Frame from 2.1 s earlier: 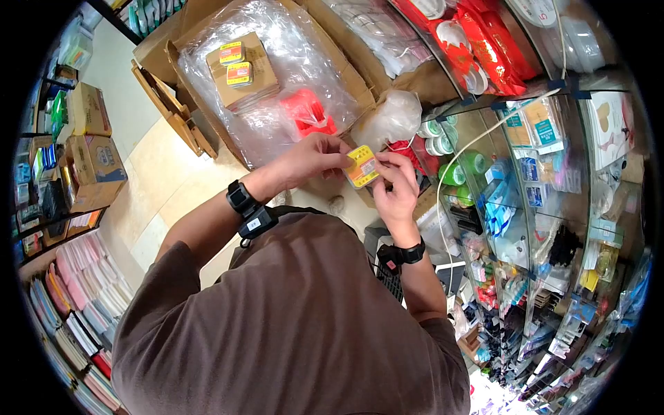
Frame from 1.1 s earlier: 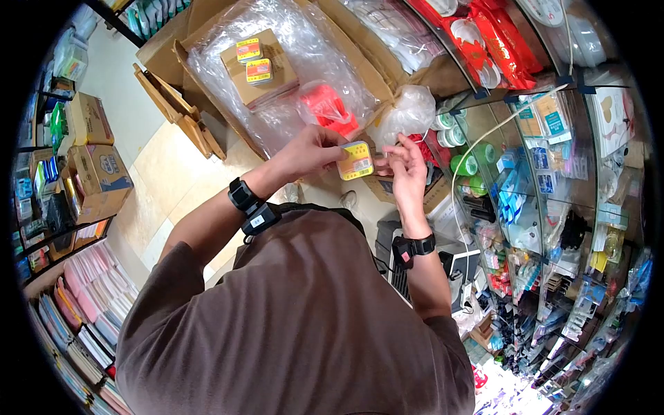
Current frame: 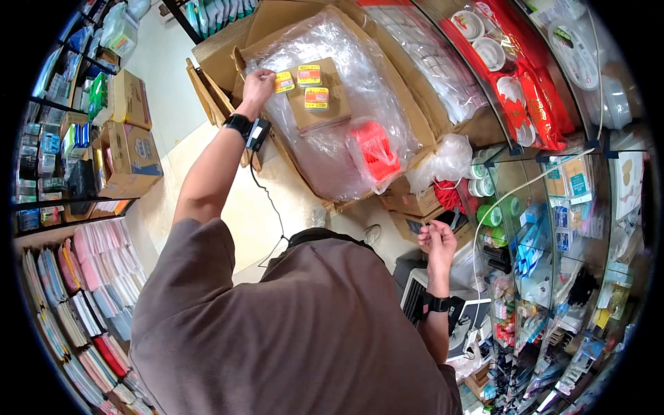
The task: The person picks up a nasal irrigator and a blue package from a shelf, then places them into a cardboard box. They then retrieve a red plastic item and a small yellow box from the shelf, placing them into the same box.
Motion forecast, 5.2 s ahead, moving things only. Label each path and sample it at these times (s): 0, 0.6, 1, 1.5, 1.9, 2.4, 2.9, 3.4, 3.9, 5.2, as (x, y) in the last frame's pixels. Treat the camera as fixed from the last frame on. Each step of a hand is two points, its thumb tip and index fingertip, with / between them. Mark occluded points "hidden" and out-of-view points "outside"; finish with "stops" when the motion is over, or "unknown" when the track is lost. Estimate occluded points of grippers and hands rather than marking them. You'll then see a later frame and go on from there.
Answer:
small yellow-labelled box: (282, 82) (297, 79) (298, 80) (301, 81) (300, 82) (303, 78) stops
left hand: (273, 75)/(273, 75) (312, 97)/(288, 73) (317, 115)/(294, 77) (322, 115)/(303, 81) (335, 109)/(314, 86) (304, 89)/(295, 74) (334, 118)/(329, 117) (409, 210)/(406, 209) (406, 226)/(401, 225) (398, 238)/(394, 237)
right hand: (432, 226)/(430, 222) (429, 228)/(426, 226) (429, 227)/(426, 226) (434, 233)/(431, 232) (438, 235)/(435, 233) (449, 239)/(447, 238) (511, 240)/(509, 241) (531, 211)/(535, 206) (531, 207)/(537, 202) (524, 210)/(528, 198)

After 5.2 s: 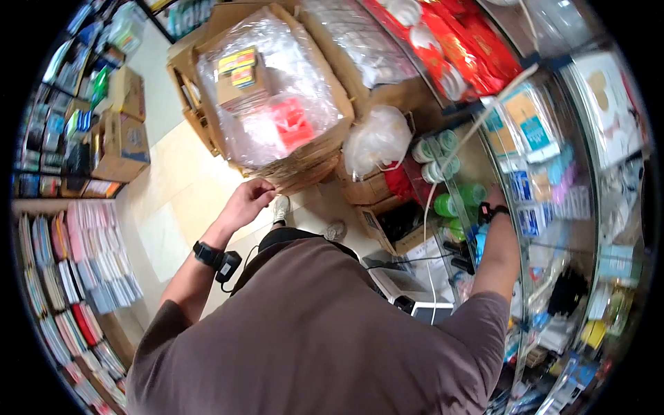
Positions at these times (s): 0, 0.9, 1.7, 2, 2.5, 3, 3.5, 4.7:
stack of blue-sided, yellow-labelled boxes: hidden (479, 199) (358, 195) (325, 184) (258, 114) (214, 78) (223, 77) (217, 79)
left hand: (274, 193)/(273, 193) (292, 164)/(294, 165) (362, 152)/(367, 193) (334, 155)/(346, 178) (244, 108)/(260, 99) (206, 75)/(210, 71) (211, 72)/(213, 64) (213, 64)/(214, 46)
right hand: (489, 197)/(494, 183) (474, 206)/(491, 191) (345, 213)/(365, 175) (318, 205)/(322, 161) (278, 179)/(299, 128) (266, 165)/(275, 133) (280, 179)/(290, 152) (288, 190)/(299, 169)

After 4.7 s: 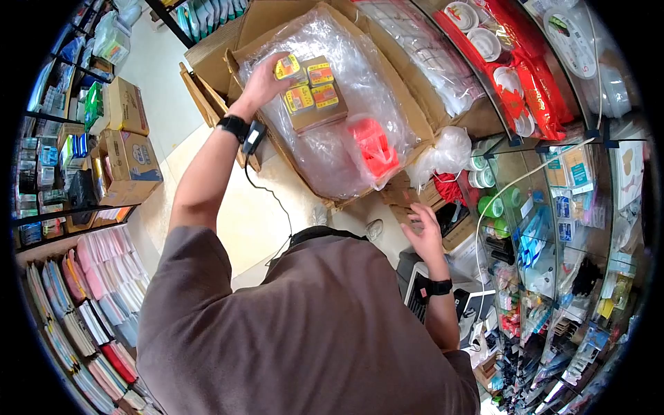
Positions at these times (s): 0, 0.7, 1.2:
left hand: (292, 80)/(289, 55) (305, 77)/(300, 57) (330, 103)/(330, 75)

